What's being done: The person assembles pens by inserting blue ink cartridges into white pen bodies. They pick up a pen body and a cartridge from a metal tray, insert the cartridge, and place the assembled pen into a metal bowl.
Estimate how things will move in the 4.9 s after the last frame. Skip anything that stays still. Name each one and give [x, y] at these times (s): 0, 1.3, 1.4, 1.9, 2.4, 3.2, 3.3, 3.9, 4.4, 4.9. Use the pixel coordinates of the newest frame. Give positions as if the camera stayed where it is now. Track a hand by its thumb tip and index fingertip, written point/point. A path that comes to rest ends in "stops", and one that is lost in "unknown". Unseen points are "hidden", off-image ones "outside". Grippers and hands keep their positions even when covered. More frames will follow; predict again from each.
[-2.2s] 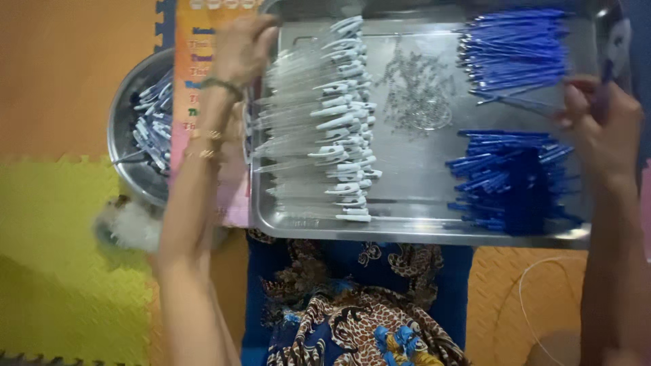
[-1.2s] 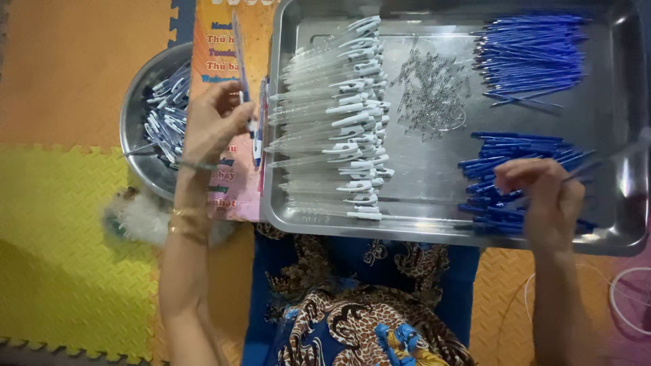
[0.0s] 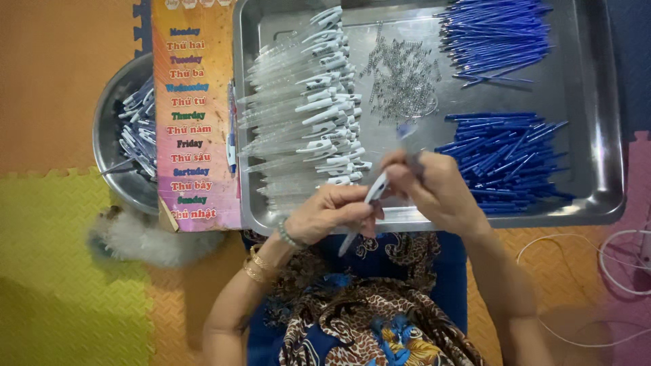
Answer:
blue pen with white clip: [412, 155] [453, 202] [449, 210] [445, 216] [416, 254] [466, 119] [461, 117] [445, 148] [562, 74] [561, 76]
clear pen body with white clip: [364, 211] [363, 188] [364, 186] [367, 183] [371, 176] [398, 154] [398, 152] [398, 158] [380, 148] [380, 151]
left hand: [369, 209]/[387, 191] [362, 189]/[371, 171] [362, 190]/[370, 172] [363, 184]/[380, 172] [367, 175]/[383, 161] [398, 149]/[416, 141] [397, 153]/[414, 140] [398, 151]/[417, 148] [384, 145]/[401, 144] [385, 148]/[400, 152]
right hand: [384, 170]/[386, 187] [388, 187]/[399, 189] [383, 189]/[396, 194] [386, 191]/[399, 197] [387, 212]/[392, 214] [434, 114]/[427, 134] [438, 115]/[431, 137] [427, 127]/[432, 152] [524, 79]/[514, 122] [542, 77]/[541, 109]

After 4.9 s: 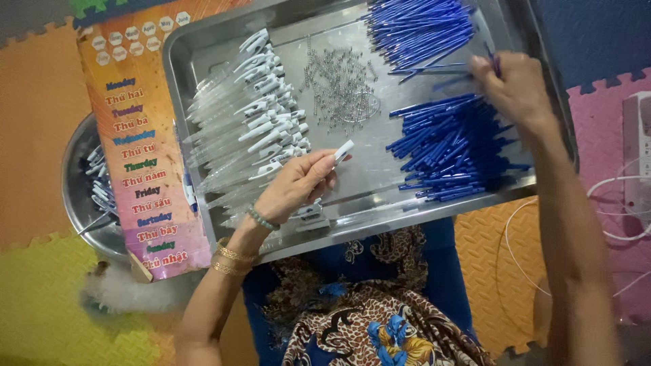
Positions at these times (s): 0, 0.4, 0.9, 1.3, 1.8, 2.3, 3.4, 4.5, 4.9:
blue pen with white clip: [490, 53] [448, 105] [408, 104] [441, 83] [436, 84] [452, 32] [454, 64] [457, 61] [460, 58]
clear pen body with white clip: [330, 163] [350, 153] [340, 131] [311, 113] [309, 100] [221, 113] hidden hidden hidden
thin blue ink cartridge: hidden hidden [368, 134] [372, 115] [393, 100] hidden hidden hidden hidden
left hand: [332, 160]/[351, 158] [358, 158]/[353, 149] [324, 140]/[322, 140] [304, 121]/[305, 113] [311, 103]/[294, 108] [234, 115]/[225, 102] [262, 128]/[240, 87] [99, 284]/[115, 283] [118, 280]/[137, 277]
right hand: [473, 57]/[481, 88] [416, 116]/[395, 123] [375, 125]/[361, 129] [404, 108]/[396, 108] [413, 102]/[408, 98] [451, 39]/[447, 23] [449, 69]/[440, 52] [442, 62]/[441, 56] [445, 62]/[435, 56]

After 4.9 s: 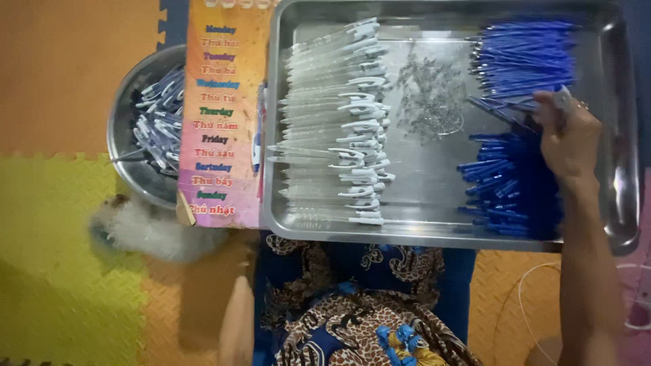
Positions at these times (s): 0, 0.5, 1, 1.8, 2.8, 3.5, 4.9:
blue pen with white clip: [563, 104] [567, 101] [552, 107] [554, 122] [519, 175] [473, 193] [486, 121]
clear pen body with white clip: [258, 129] [258, 129] [263, 131] [280, 157] [383, 181] [382, 183] [402, 179]
left hand: [154, 214]/[171, 217] [167, 175]/[167, 161] [247, 135]/[261, 136] [273, 174]/[280, 153] [383, 175]/[399, 166] [382, 177]/[395, 167] [409, 170]/[424, 165]
right hand: [545, 103]/[536, 95] [547, 98]/[539, 98] [538, 104]/[540, 107] [528, 107]/[519, 99] [519, 172]/[438, 170] [412, 177]/[420, 175] [445, 139]/[430, 145]

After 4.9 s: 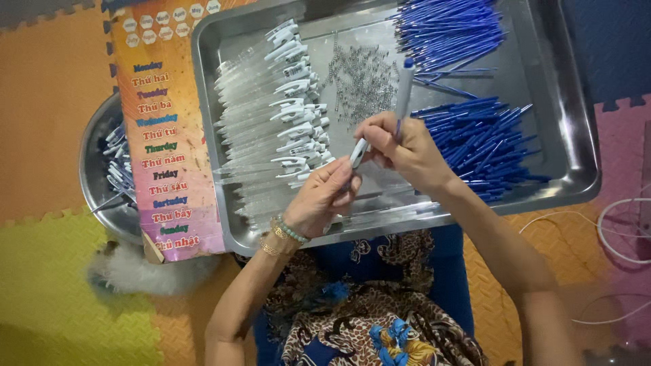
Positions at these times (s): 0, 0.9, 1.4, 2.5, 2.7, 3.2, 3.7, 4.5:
blue pen with white clip: [403, 102] [459, 63] [439, 89] [469, 55] [467, 63] [470, 67] [460, 65] [494, 24]
clear pen body with white clip: [347, 175] [344, 186] [355, 158] [292, 116] [320, 112] [336, 98] [352, 94] [357, 90]
thin blue ink cartridge: hidden hidden hidden [398, 96] [408, 96] [415, 94] [401, 98] hidden
left hand: [350, 164]/[366, 155] [350, 171]/[371, 164] [364, 157]/[372, 142] [304, 124]/[307, 110] [319, 121]/[327, 111] [322, 104]/[322, 108] [366, 107]/[363, 93] [357, 94]/[364, 89]
right hand: [367, 129]/[357, 138] [461, 73]/[462, 64] [415, 113]/[399, 116] [433, 86]/[429, 95] [437, 86]/[435, 96] [444, 81]/[441, 100] [433, 87]/[426, 107] [497, 41]/[502, 32]

